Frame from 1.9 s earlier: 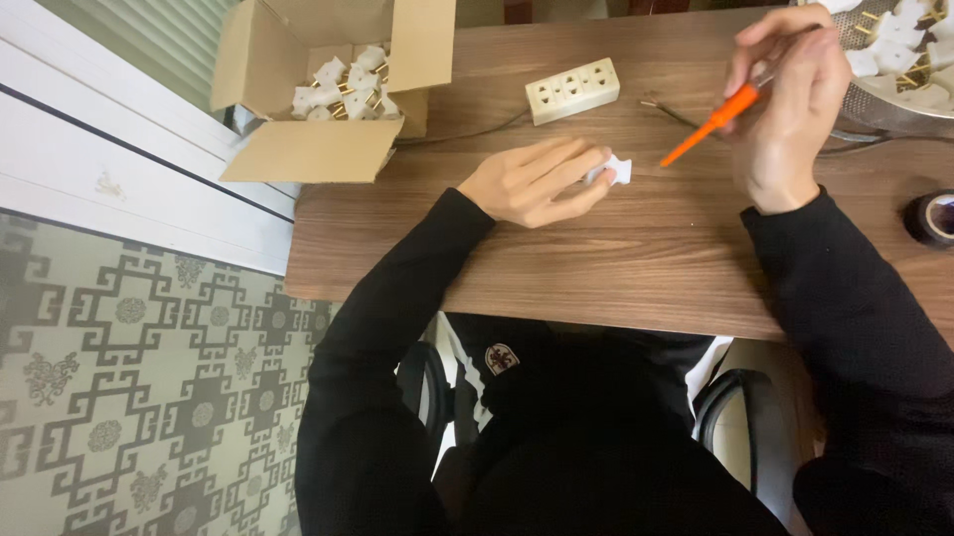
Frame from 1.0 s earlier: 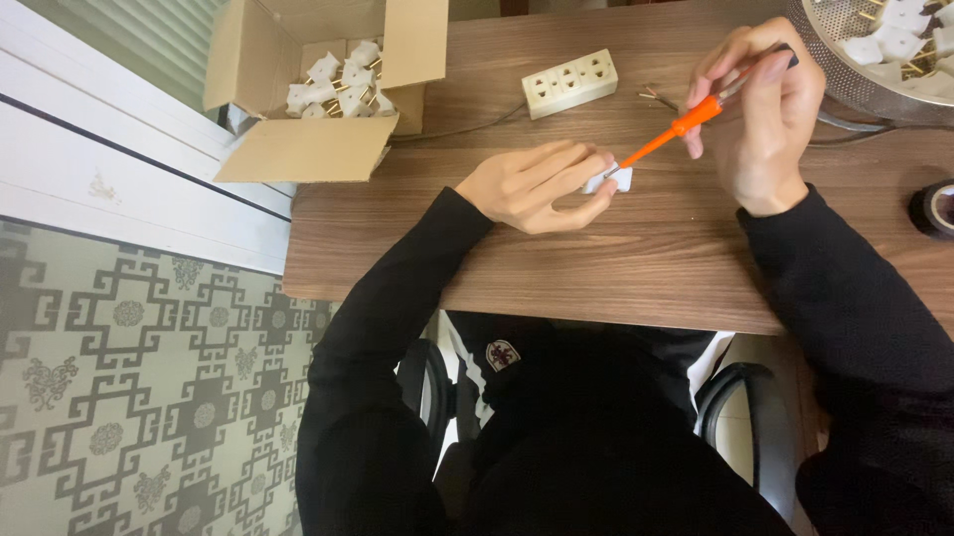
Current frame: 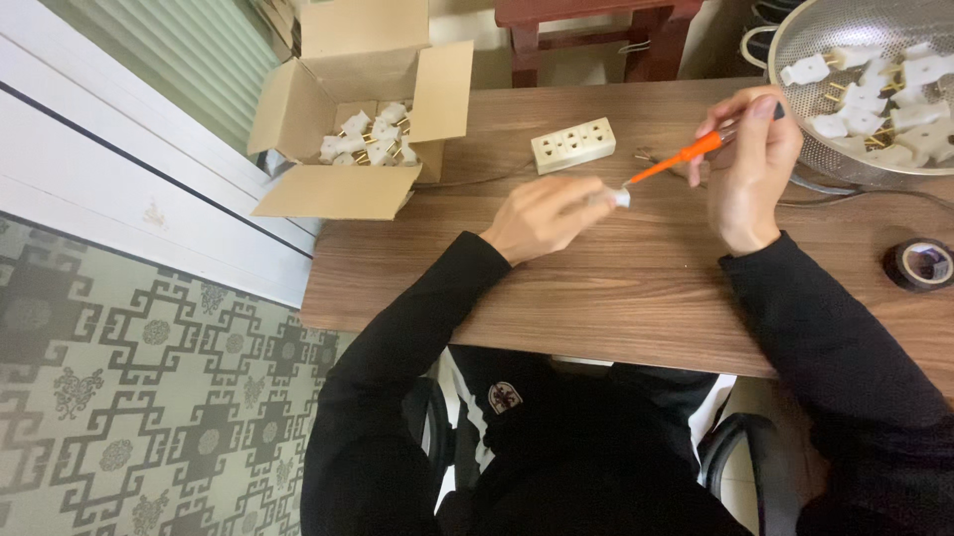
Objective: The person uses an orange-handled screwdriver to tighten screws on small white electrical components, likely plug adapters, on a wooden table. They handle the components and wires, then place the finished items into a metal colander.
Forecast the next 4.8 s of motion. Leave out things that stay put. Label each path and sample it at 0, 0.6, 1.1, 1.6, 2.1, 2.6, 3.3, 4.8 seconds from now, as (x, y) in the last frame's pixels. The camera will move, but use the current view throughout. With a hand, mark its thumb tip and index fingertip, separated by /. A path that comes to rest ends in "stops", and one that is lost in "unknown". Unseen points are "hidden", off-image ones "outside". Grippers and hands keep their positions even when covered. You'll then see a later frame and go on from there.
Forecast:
orange-handled screwdriver: (698, 147) (655, 161) (653, 162) (640, 170) (631, 179) (625, 181) (636, 169) (626, 181)
white two-pin plug: (616, 197) (587, 178) (589, 184) stops
left hand: (602, 205)/(613, 200) (590, 185)/(593, 161) (590, 202)/(599, 167) (585, 198)/(595, 169) (585, 199)/(596, 172) (584, 200)/(596, 175) (585, 199)/(595, 171) (587, 199)/(589, 167)
right hand: (768, 98)/(723, 118) (672, 140)/(674, 146) (667, 136)/(670, 151) (645, 151)/(651, 157) (633, 175)/(640, 157) (621, 186)/(631, 170) (642, 163)/(653, 146) (616, 189)/(630, 169)

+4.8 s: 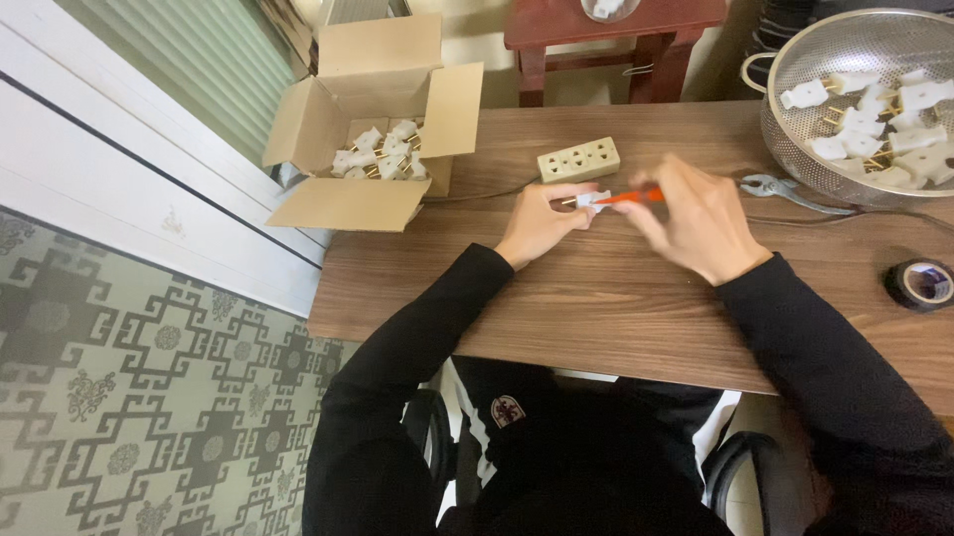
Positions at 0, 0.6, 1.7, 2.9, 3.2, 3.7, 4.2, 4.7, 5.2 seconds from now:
orange-handled screwdriver: (634, 197) (621, 199) (639, 186) (644, 186) (643, 188) (644, 190) (642, 187) (643, 189) (732, 159)
right hand: (623, 203)/(637, 185) (619, 200)/(619, 189) (639, 184)/(648, 177) (635, 183)/(653, 172) (639, 190)/(646, 174) (641, 192)/(657, 181) (633, 187)/(653, 178) (637, 189)/(656, 178) (737, 134)/(749, 112)

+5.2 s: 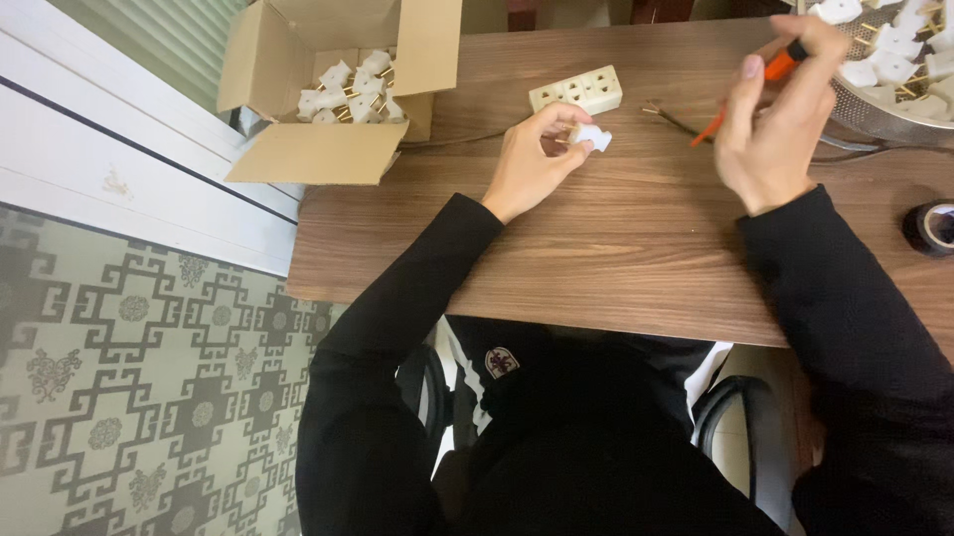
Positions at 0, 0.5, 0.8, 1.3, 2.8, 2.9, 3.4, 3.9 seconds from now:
orange-handled screwdriver: (753, 89) (647, 136) (638, 153) (647, 143) (587, 186) (593, 188) (666, 169) (715, 158)
left hand: (589, 148)/(590, 128) (598, 143)/(598, 108) (604, 151)/(605, 127) (602, 147)/(608, 122) (290, 72)/(300, 65) (289, 85)/(300, 80) (347, 80)/(345, 52) (494, 141)/(486, 182)
right hand: (761, 57)/(778, 29) (630, 141)/(635, 113) (631, 151)/(635, 146) (632, 146)/(642, 142) (604, 172)/(623, 159) (607, 174)/(623, 162) (603, 177)/(612, 164) (583, 164)/(589, 111)

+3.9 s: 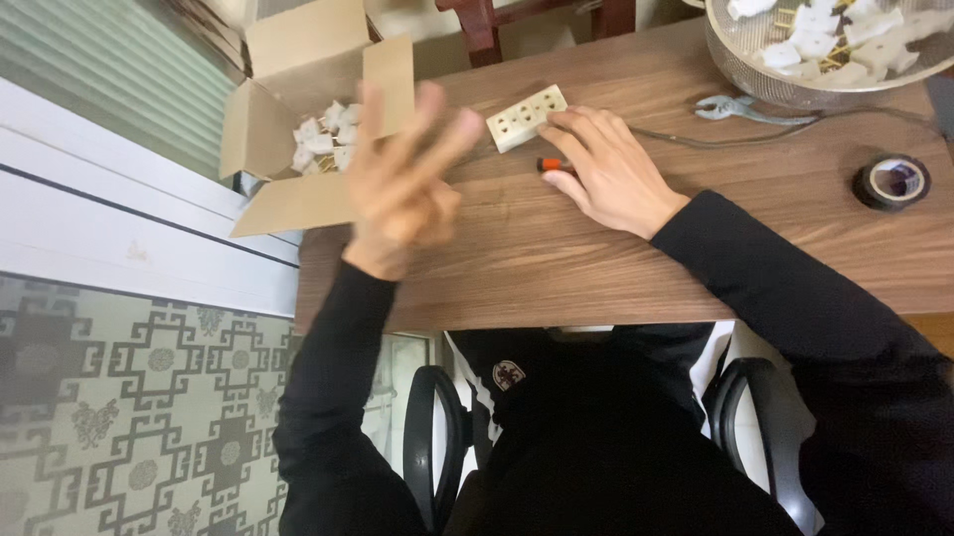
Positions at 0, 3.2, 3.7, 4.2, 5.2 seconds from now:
left hand: (442, 167)/(448, 204) (596, 184)/(611, 157) stops

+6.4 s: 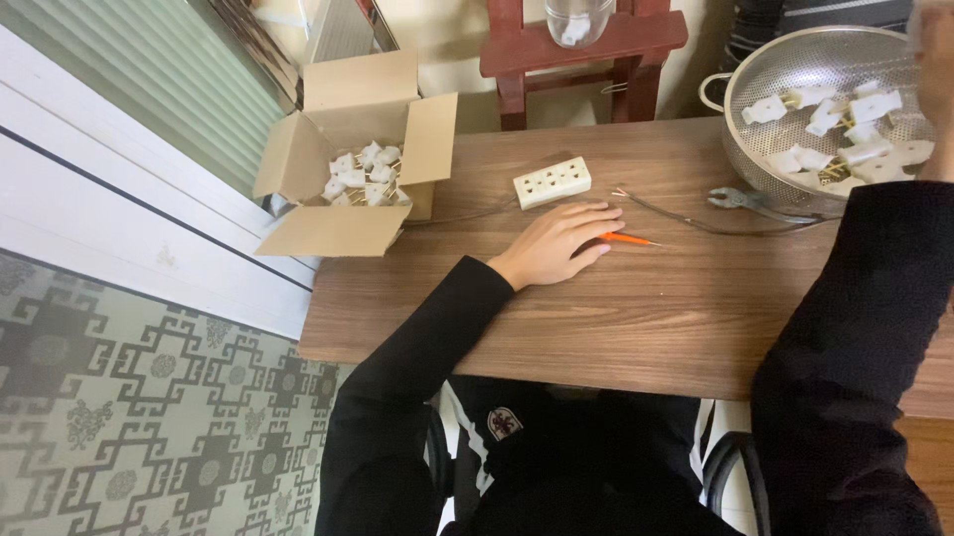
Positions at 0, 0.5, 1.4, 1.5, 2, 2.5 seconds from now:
orange-handled screwdriver: (619, 237) (619, 237) (619, 237) (619, 237) (593, 226) (594, 227)
white two-pin plug: hidden hidden (581, 192) (579, 192) (550, 178) (564, 188)
left hand: (607, 247)/(621, 226) (610, 246)/(622, 223) (577, 182)/(584, 165) (573, 181)/(579, 166) (537, 167)/(548, 144) (569, 182)/(571, 157)
right hand: outside/(909, 31) (811, 22)/outside (598, 212)/(587, 196) (598, 210)/(584, 199) (589, 243)/(593, 217) (593, 242)/(599, 220)

